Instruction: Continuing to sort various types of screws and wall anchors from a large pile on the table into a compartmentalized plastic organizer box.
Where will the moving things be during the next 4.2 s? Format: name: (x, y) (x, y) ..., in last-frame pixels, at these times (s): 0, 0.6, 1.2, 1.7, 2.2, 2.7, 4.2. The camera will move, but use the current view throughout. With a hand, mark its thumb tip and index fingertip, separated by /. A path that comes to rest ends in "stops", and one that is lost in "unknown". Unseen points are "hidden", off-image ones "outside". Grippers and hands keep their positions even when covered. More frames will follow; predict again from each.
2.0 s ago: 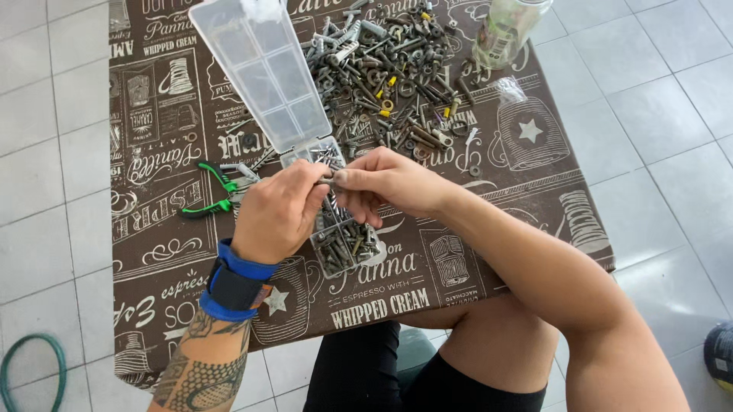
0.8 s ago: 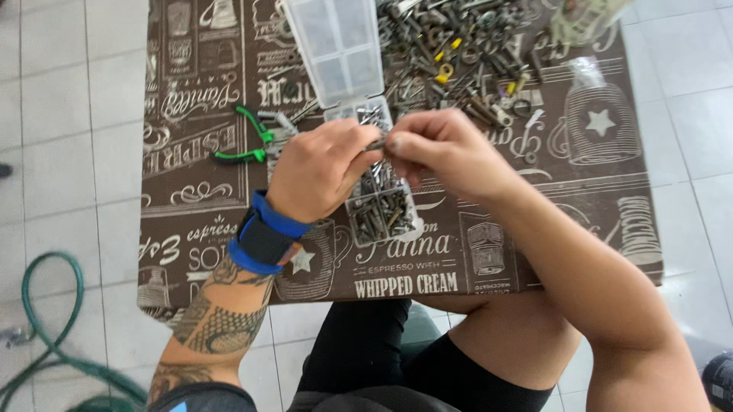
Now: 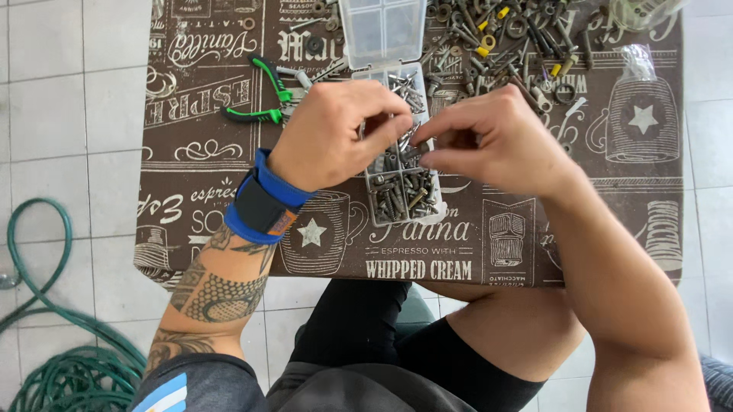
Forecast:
left hand: (410, 120)/(411, 128) (405, 117)/(404, 119) (407, 117)/(403, 117) (413, 115)/(398, 128) (396, 104)/(378, 123) (399, 110)/(365, 128) outside
right hand: (420, 165)/(416, 150) (396, 219)/(391, 176) (399, 201)/(397, 189) (400, 194)/(402, 175) (525, 42)/(550, 82) (558, 34)/(565, 61) (559, 20)/(557, 46)

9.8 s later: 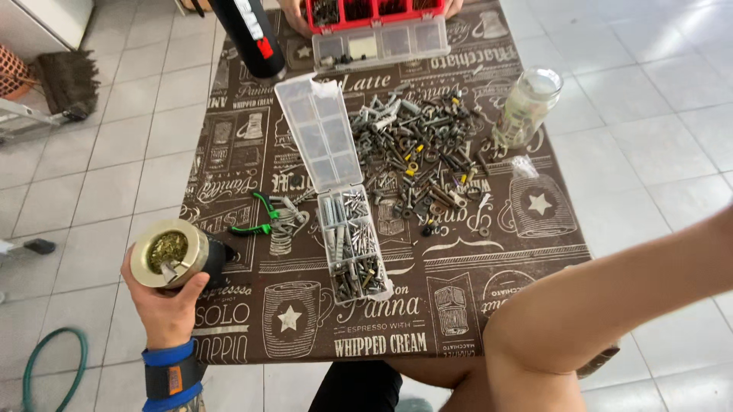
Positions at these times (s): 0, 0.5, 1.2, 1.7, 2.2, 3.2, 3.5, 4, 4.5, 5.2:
mate cup with metal rim and straw: (175, 256) (177, 239) (184, 225) stops
thin dark screw: hidden hidden hidden hidden hidden hidden hidden (398, 191) (361, 270) hidden
left hand: (204, 280)/(143, 249) (211, 269)/(155, 231) (184, 287)/(138, 272) (315, 259)/(311, 262) (323, 191)/(320, 205) (362, 225)/(346, 234) (362, 228)/(344, 236) (346, 212)/(337, 219) (355, 220)/(344, 226) (359, 224)/(349, 231)

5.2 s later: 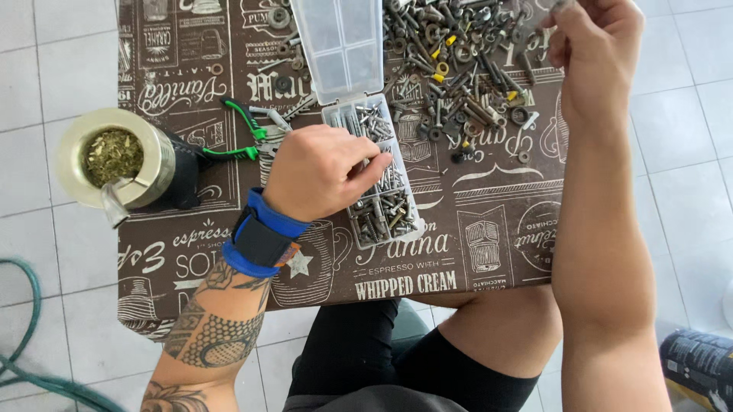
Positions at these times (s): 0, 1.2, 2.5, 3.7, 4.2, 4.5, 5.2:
small metal screw: hidden hidden (397, 149) (404, 201) hidden hidden hidden
left hand: (390, 162)/(373, 169) (388, 161)/(369, 170) (392, 157)/(398, 149) (405, 210)/(397, 210) (411, 228)/(402, 224) (414, 204)/(396, 202) (393, 160)/(337, 191)
right hand: (560, 15)/(559, 17) (473, 70)/(465, 48) (402, 156)/(399, 153) (418, 197)/(415, 198) (474, 93)/(464, 89) (572, 4)/(582, 45) (568, 49)/(536, 34)

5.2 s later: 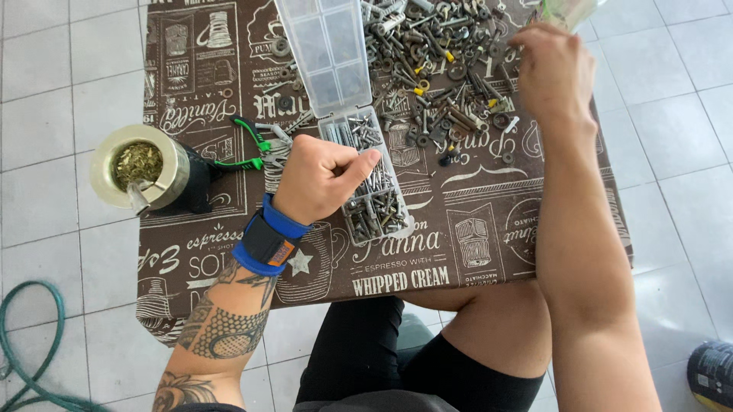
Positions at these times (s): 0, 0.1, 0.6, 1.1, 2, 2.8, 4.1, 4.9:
short metal screw: hidden hidden hidden (421, 96) (371, 141) hidden hidden hidden
slim gray screw: hidden hidden hidden hidden hidden (406, 112) (385, 173) hidden
left hand: (376, 159)/(328, 189) (377, 159)/(328, 190) (377, 157)/(331, 188) (378, 151)/(367, 172) (370, 148)/(369, 140) (378, 180)/(374, 180) (389, 184)/(388, 174) (380, 254)/(375, 241)
right hand: (538, 59)/(508, 47) (529, 79)/(502, 53) (511, 87)/(503, 81) (432, 108)/(421, 101) (377, 147)/(380, 132) (408, 114)/(397, 99) (390, 175)/(388, 179) (420, 95)/(418, 105)

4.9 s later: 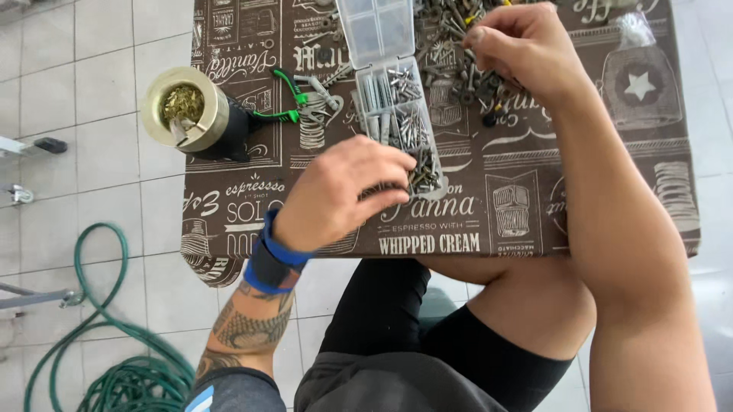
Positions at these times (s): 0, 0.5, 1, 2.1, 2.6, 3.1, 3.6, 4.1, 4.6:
small silver screw: hidden hidden hidden hidden hidden (434, 86) (409, 98) (429, 149) hidden
left hand: (409, 204)/(405, 191) (420, 191)/(423, 187) (427, 186)/(420, 183) (395, 93)/(361, 119) (398, 99)/(367, 122) (411, 108)/(419, 81) (398, 96)/(394, 98) (368, 90)/(373, 126) (376, 85)/(369, 127)
right hand: (469, 40)/(466, 52) (453, 54)/(456, 74) outside/(581, 5) (508, 38)/(510, 39) (506, 53)/(510, 59) (442, 94)/(437, 100) (421, 103)/(417, 116) (431, 149)/(439, 154) (481, 50)/(481, 72)

